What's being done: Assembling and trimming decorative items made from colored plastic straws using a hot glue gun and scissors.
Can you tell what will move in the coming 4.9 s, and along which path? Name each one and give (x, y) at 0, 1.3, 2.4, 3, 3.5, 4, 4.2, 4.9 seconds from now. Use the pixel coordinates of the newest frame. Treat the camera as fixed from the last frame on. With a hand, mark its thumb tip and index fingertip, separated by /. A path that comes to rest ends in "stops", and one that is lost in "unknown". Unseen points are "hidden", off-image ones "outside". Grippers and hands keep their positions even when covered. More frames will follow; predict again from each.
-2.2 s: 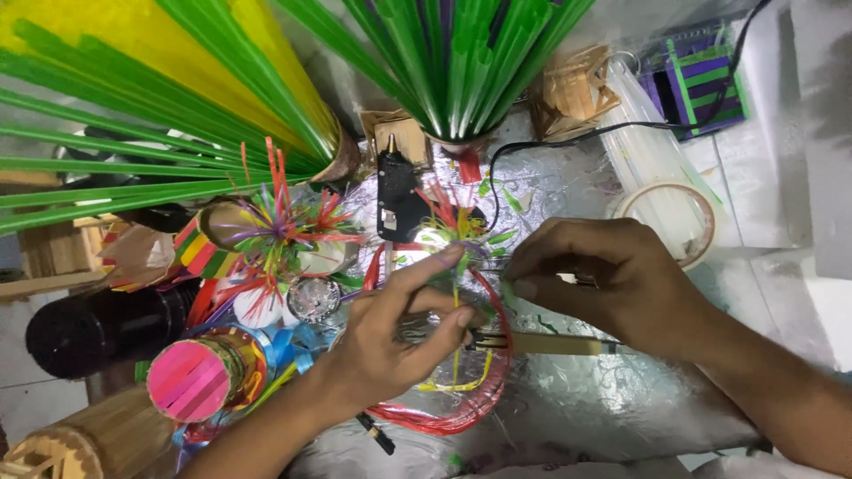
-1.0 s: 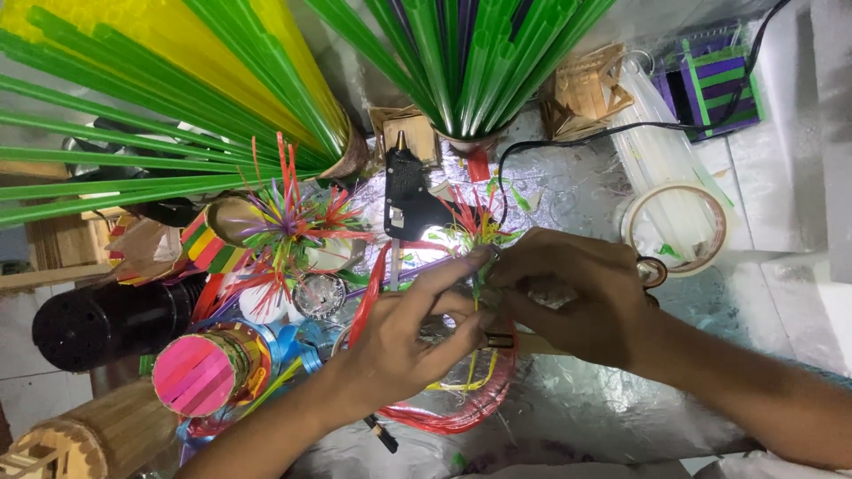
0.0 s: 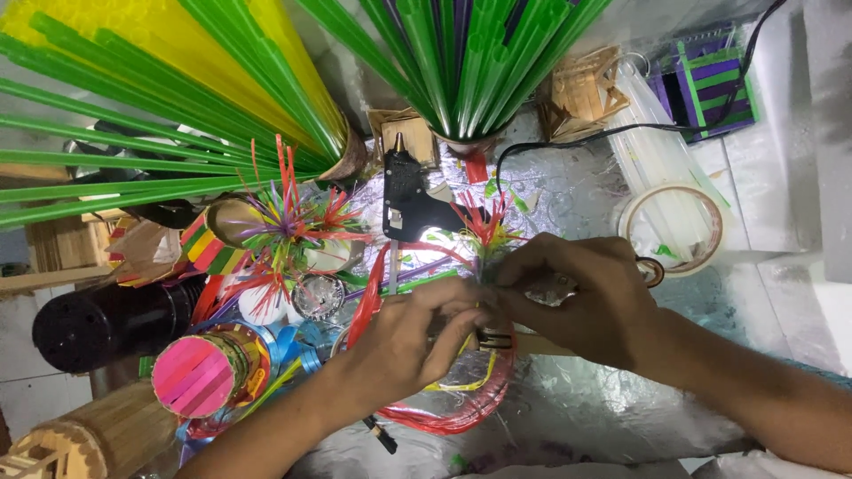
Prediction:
multicolored straw flower: (485, 245) (499, 257) (500, 253) (496, 253) stops
left hand: (475, 320)/(471, 295) (465, 305)/(462, 317) (467, 295)/(459, 310) (466, 302)/(452, 322) stops
right hand: (493, 294)/(509, 280) (490, 304)/(510, 291) (486, 296)/(515, 297) (489, 288)/(494, 290) stops

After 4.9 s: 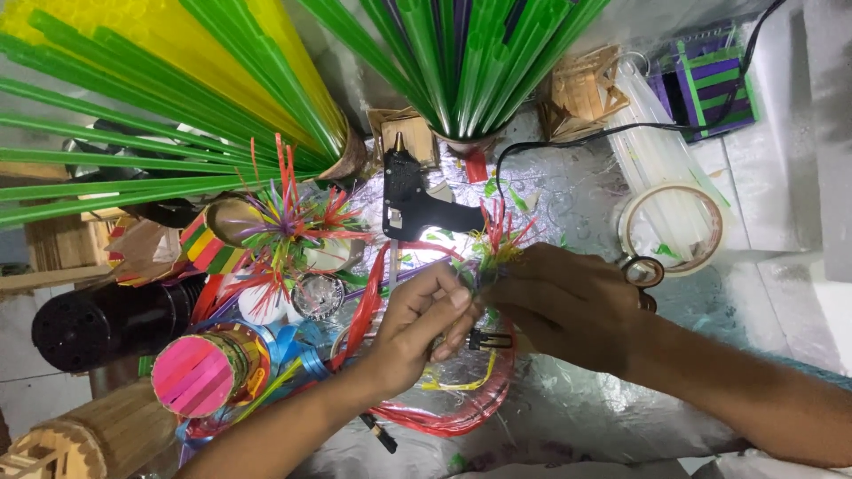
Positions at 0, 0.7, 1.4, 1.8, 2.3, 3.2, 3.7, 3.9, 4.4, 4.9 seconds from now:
multicolored straw flower: (493, 253) (483, 241) (496, 255) (500, 255) (504, 256) (494, 251) (506, 257) (505, 257) (511, 266) (511, 271)
left hand: (464, 296)/(454, 317) (445, 277)/(445, 273) (454, 292)/(457, 286) (459, 309)/(455, 305) (471, 311)/(458, 301) (455, 299)/(450, 290) (468, 305)/(457, 300) (471, 300)/(459, 302) (472, 302)/(469, 309) (472, 315)/(458, 309)
right hand: (494, 293)/(490, 294) (494, 297)/(515, 293) (486, 310)/(494, 303) (485, 299)/(503, 283) (490, 295)/(500, 303) (489, 298)/(498, 289) (486, 293)/(501, 296) (487, 297)/(496, 294) (492, 324)/(493, 315) (499, 314)/(502, 311)

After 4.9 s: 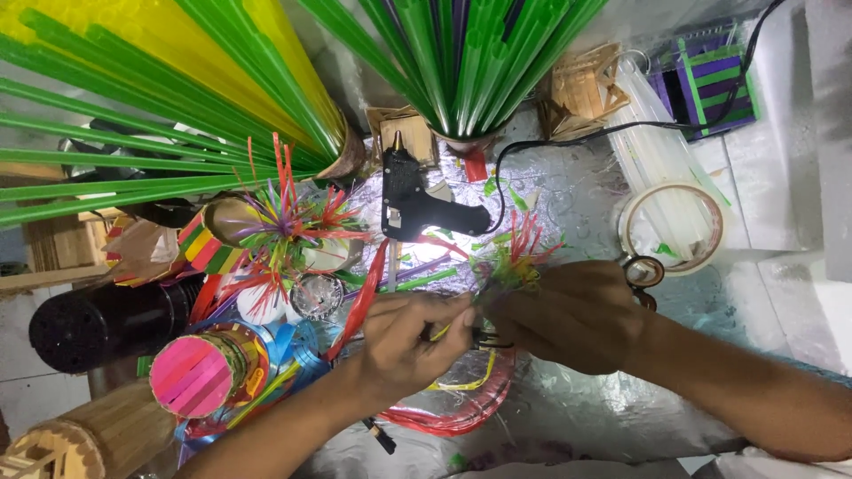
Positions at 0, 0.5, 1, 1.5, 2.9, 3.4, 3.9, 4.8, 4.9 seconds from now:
multicolored straw flower: (511, 269) (495, 254) (485, 257) (481, 252) (500, 244) (498, 242) (494, 243) stops
left hand: (472, 313)/(458, 307) (452, 297)/(453, 289) (446, 283)/(449, 280) (448, 275)/(456, 278) (476, 298)/(471, 289) stops
right hand: (499, 312)/(502, 310) (495, 314)/(509, 306) (519, 293)/(517, 289) (498, 299)/(506, 284) (494, 278)/(495, 280) (495, 274)/(486, 269) (498, 280)/(499, 277) (491, 290)/(494, 287) (491, 290)/(494, 286)

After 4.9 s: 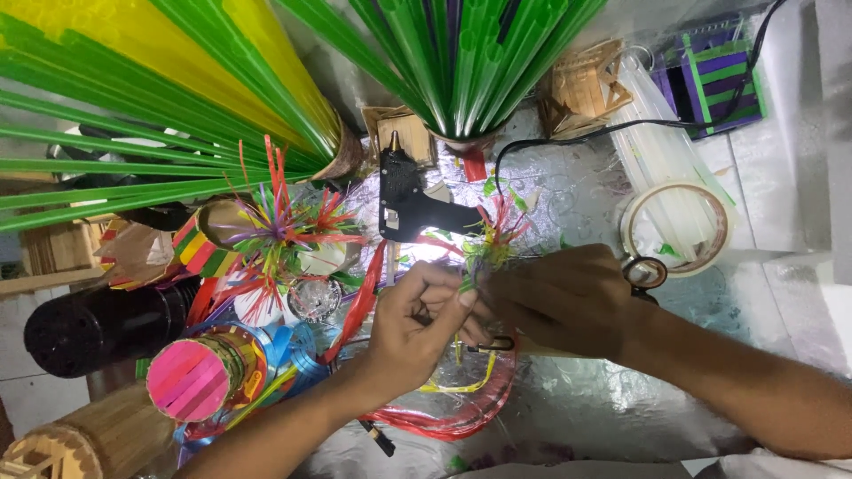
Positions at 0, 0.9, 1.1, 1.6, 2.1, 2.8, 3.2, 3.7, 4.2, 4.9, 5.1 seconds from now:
multicolored straw flower: (490, 247) (492, 247) (476, 242) (472, 248) (468, 247) (452, 247) (467, 247) (467, 247) (466, 247) (454, 248) (461, 256)
left hand: (470, 299)/(467, 296) (465, 291)/(463, 290) (452, 278)/(457, 274) (454, 283)/(461, 280) (452, 282)/(463, 284) (443, 285)/(464, 298) (447, 281)/(467, 301) (448, 285)/(468, 303) (450, 286)/(467, 303) (450, 279)/(465, 281) (454, 287)/(467, 285)
right hand: (490, 296)/(494, 292) (500, 290)/(496, 288) (510, 289)/(512, 285) (505, 272)/(498, 263) (495, 307)/(487, 294) (501, 295)/(485, 284) (498, 292)/(477, 283) (497, 298)/(479, 282) (495, 302)/(476, 287) (508, 289)/(504, 277) (496, 284)/(493, 277)

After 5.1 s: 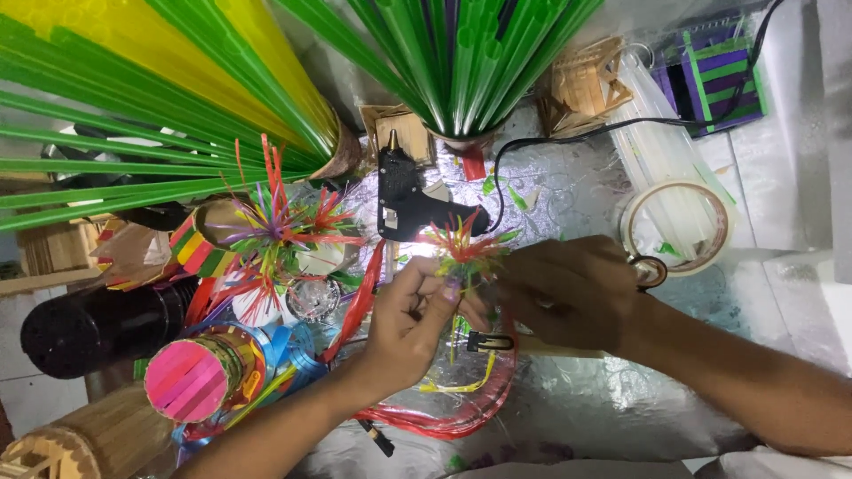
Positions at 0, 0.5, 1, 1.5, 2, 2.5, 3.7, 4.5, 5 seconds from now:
multicolored straw flower: (461, 255) (465, 261) (478, 269) (475, 263) (476, 260) (464, 248) (488, 241) (551, 217) (387, 230)
left hand: (453, 287)/(466, 285) (454, 292)/(464, 289) (462, 294)/(471, 289) (462, 308)/(455, 302) (464, 307)/(457, 305) (453, 293)/(456, 290) (474, 273)/(485, 270) (509, 252)/(517, 236) (442, 248)/(442, 233)
right hand: (495, 284)/(493, 277) (492, 297)/(489, 288) (500, 294)/(502, 289) (505, 308)/(511, 313) (489, 312)/(492, 302) (502, 297)/(491, 286) (569, 290)/(558, 295) (573, 307)/(566, 322) (556, 313)/(544, 319)

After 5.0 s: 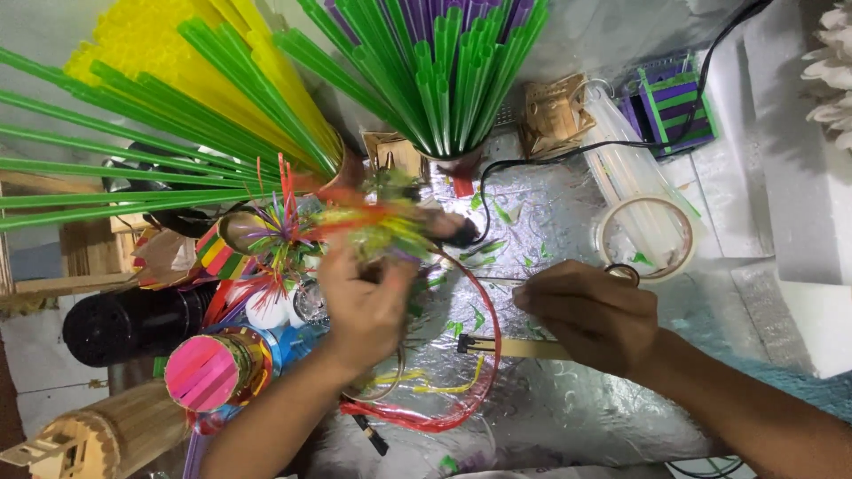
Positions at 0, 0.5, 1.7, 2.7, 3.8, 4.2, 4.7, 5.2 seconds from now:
multicolored straw flower: (377, 224) (385, 177) (350, 129) stops
black-handled scissors: (514, 281) (514, 281) (512, 278) (568, 262) (568, 262) (560, 260) (563, 259) hidden
wooden tool with black prongs: (524, 347) (524, 347) (524, 347) (518, 352) (597, 247) (572, 202) stops
short green straw piece: hidden hidden hidden hidden (388, 301) (433, 307) (441, 285) (429, 276)
left hand: (424, 241)/(424, 230) (425, 182)/(431, 164) (430, 307)/(419, 301) (451, 310)/(443, 301) (475, 323)/(483, 335) (458, 300)/(475, 297) (445, 285)/(465, 276) (424, 277)/(438, 260)
right hand: (528, 304)/(517, 309) (541, 306)/(526, 303) (523, 302)/(525, 285) (546, 346)/(527, 336) (599, 256)/(573, 206) (562, 278)/(564, 244) (558, 270)/(574, 254) (523, 304)/(532, 306)

